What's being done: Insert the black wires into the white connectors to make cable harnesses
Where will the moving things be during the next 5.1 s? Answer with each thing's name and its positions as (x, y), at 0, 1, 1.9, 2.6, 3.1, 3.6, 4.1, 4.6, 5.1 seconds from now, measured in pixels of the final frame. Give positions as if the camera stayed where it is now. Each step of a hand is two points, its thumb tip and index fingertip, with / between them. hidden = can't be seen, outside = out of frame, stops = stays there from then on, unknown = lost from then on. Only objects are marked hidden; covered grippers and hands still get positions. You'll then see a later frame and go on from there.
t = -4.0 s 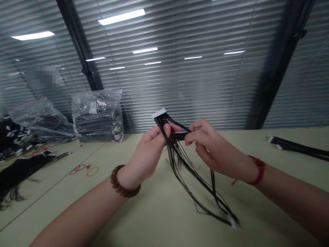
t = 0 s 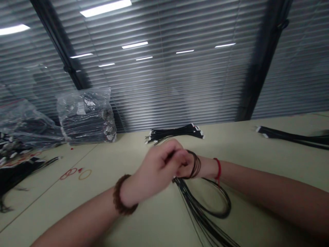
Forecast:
black wire harness with white connectors: (184, 189) (180, 183) (178, 198) (174, 196) (168, 196) (173, 192) (173, 195) (167, 198) (168, 195)
left hand: (186, 155)/(183, 165) outside (183, 206)/(181, 210) (179, 201)/(174, 173) (161, 187)/(163, 179) (172, 181)/(172, 180) (172, 181)/(171, 186) (172, 184)/(168, 188) (172, 181)/(168, 187)

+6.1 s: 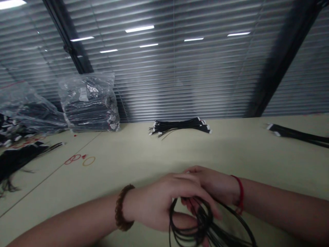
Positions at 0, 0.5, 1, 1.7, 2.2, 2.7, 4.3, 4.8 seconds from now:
black wire harness with white connectors: (203, 218) (178, 194) (185, 189) (185, 186) (186, 187) (184, 186) (177, 175) (180, 182)
left hand: (214, 239)/(223, 217) (167, 143)/(164, 171) (151, 133)/(180, 141) (188, 174)/(186, 179) (186, 172)/(185, 175) (185, 172)/(182, 174) (175, 160)/(177, 160) (181, 168)/(183, 165)
right hand: (176, 183)/(180, 196) (175, 191)/(176, 200) (179, 180)/(181, 189) (200, 165)/(198, 160) (186, 170)/(184, 171) (182, 172)/(183, 173) (207, 199)/(203, 206) (188, 183)/(199, 193)

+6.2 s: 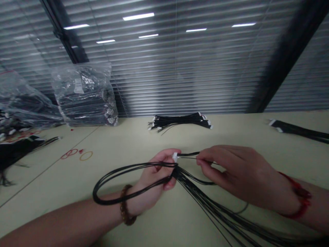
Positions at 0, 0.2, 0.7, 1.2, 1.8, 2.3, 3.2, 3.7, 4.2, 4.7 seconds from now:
black wire harness with white connectors: (178, 174) (178, 175) (178, 175) (180, 178) (184, 184) (176, 170) (182, 178) (181, 177) (180, 177) (182, 181)
left hand: (179, 164)/(179, 154) (180, 168)/(181, 155) (180, 168)/(180, 155) (183, 166)/(184, 158) (184, 169)/(188, 164) (176, 159)/(176, 151) (181, 164)/(183, 159) (183, 168)/(183, 159) (183, 169)/(184, 159) (179, 169)/(185, 160)
right hand: (203, 164)/(203, 165) (201, 164)/(202, 166) (200, 171)/(198, 172) (199, 176)/(194, 174) (198, 177)/(192, 175) unknown

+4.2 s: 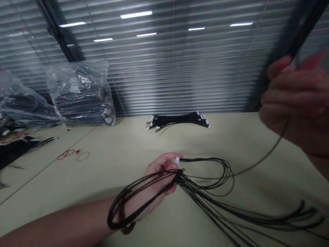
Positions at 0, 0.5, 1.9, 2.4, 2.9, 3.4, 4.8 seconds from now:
left hand: (181, 169)/(183, 158) (178, 169)/(183, 160) (177, 163)/(180, 157) (180, 165)/(178, 155) (176, 162)/(178, 156) stops

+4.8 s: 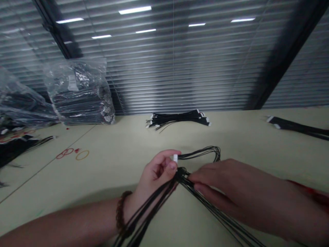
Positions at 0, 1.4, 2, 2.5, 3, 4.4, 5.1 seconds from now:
black wire harness with white connectors: (180, 175) (181, 177) (184, 183) (186, 187) (177, 171) (179, 174) (179, 176)
left hand: (178, 162)/(181, 155) (179, 163)/(183, 157) (179, 171)/(185, 161) (184, 174)/(188, 165) (177, 158)/(178, 152) (177, 161)/(180, 154) (176, 164)/(181, 156)

